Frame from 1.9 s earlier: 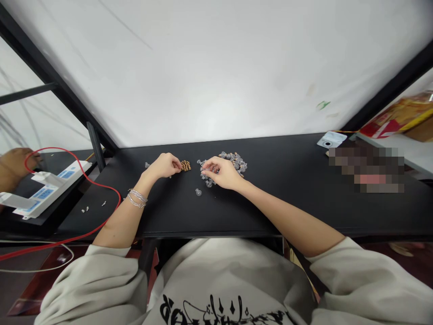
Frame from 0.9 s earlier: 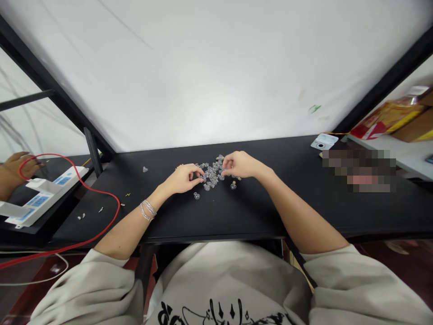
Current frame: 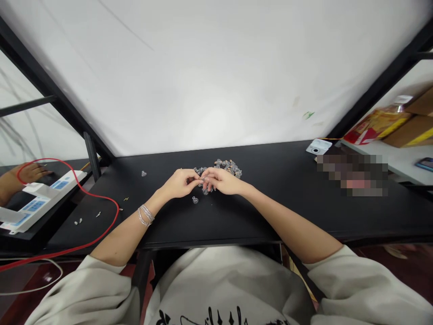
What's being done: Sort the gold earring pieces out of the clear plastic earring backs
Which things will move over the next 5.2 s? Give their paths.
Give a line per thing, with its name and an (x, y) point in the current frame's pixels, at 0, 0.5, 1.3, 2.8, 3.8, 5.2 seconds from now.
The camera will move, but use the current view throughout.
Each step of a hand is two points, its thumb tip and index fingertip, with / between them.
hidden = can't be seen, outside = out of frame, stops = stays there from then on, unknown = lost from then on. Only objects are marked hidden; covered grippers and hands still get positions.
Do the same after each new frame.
clear plastic earring back: (202, 181) (202, 180) (201, 176) (201, 169) stops
left hand: (202, 182)/(199, 184) (201, 180)/(198, 185) (201, 175)/(194, 186) (197, 171)/(194, 180) (182, 170)/(185, 169) (177, 178)/(180, 178)
right hand: (204, 179)/(202, 179) (206, 180)/(202, 180) (200, 174)/(202, 186) (203, 171)/(204, 167) stops

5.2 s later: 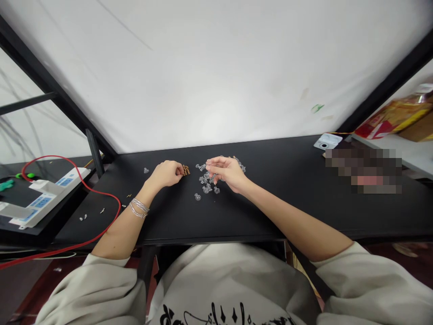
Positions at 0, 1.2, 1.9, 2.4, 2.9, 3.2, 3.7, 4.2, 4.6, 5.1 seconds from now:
clear plastic earring back: hidden hidden hidden hidden (221, 161) (204, 169) stops
left hand: (179, 175)/(182, 175) (179, 175)/(182, 174) (184, 174)/(186, 173) (185, 174)/(188, 174) (189, 173)/(191, 173) (201, 172)/(200, 172) (197, 168)/(195, 176) (175, 163)/(175, 162) (185, 166)/(184, 165) (189, 165)/(186, 165)
right hand: (206, 168)/(208, 165) (213, 166)/(214, 162) (227, 164)/(226, 163) (224, 161)/(218, 159) (223, 163)/(218, 160) (210, 169)/(205, 168) stops

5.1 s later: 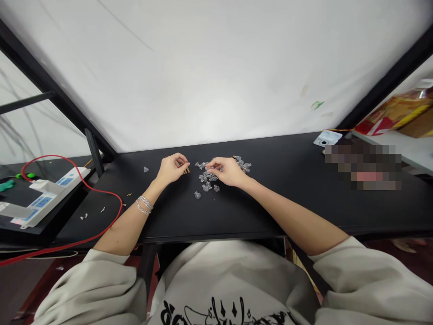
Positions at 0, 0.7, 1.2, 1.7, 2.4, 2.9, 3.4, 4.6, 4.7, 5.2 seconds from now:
left hand: (189, 164)/(186, 163) (190, 162)/(190, 160) (191, 164)/(192, 164) (189, 166)/(190, 165) (189, 166)/(190, 165) (206, 171)/(203, 168) (203, 170)/(202, 169) (202, 167)/(199, 168) (202, 167)/(199, 167) (197, 164)/(197, 171)

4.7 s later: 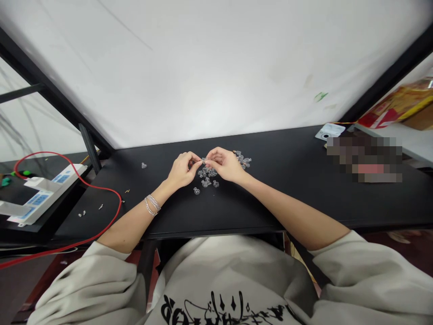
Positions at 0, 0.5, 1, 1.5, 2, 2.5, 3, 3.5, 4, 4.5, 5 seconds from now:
clear plastic earring back: (204, 161) (204, 160) (205, 161) (205, 161) (205, 161) (205, 161) (206, 161) (206, 161) (205, 161) (204, 160) (231, 139)
left hand: (201, 162)/(198, 163) (196, 159)/(196, 166) (186, 156)/(184, 156) (189, 154)/(187, 154) (186, 157)/(188, 155) (189, 164)/(190, 163) (187, 164)/(188, 163) (190, 164)/(189, 161) (189, 163)/(189, 160) (202, 164)/(201, 163) (203, 169)/(202, 168)
right hand: (204, 162)/(209, 160) (206, 162)/(210, 160) (206, 162)/(210, 160) (206, 163)/(209, 160) (206, 163)/(209, 160) (206, 163)/(209, 161) (206, 163)/(209, 161) (206, 163)/(209, 161) (206, 163)/(209, 161) (206, 162)/(208, 161) (231, 142)/(230, 139)

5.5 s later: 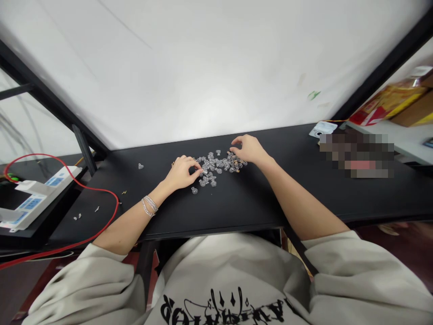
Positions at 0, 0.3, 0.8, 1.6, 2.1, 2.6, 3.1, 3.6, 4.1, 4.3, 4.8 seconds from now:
clear plastic earring back: hidden (228, 154) (226, 150) (200, 162) (197, 165) (200, 165) (208, 160) (208, 159) hidden hidden hidden
small gold earring piece: hidden hidden hidden hidden (196, 161) (195, 160) (186, 153) (182, 153) (184, 149) (187, 154) (188, 152)
left hand: (202, 170)/(200, 172) (201, 170)/(200, 172) (200, 168)/(200, 168) (199, 162)/(198, 166) (197, 161)/(195, 168) (196, 161)/(191, 169) (187, 153)/(184, 162) (182, 155)/(181, 154) (181, 153)/(185, 151) (184, 157)/(188, 155) (187, 156)/(189, 153)
right hand: (231, 149)/(231, 146) (230, 156)/(228, 154) (228, 153)/(224, 148) (202, 169)/(199, 162) (201, 169)/(198, 165) (204, 169)/(203, 171) (210, 163)/(209, 164) (212, 163)/(210, 163) (210, 164)/(206, 165) stops

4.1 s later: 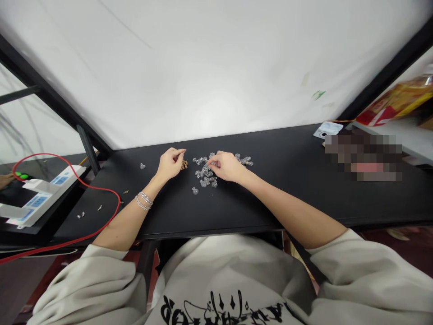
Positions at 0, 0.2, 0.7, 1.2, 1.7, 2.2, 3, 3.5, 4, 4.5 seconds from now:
left hand: (182, 154)/(186, 152) (185, 157)/(189, 156) (188, 156)/(191, 154) (190, 164)/(192, 165) (187, 165)/(190, 166) (185, 165)/(189, 166) (177, 174)/(177, 170) (177, 174)/(176, 176) (187, 166)/(188, 167) (185, 165)/(186, 165)

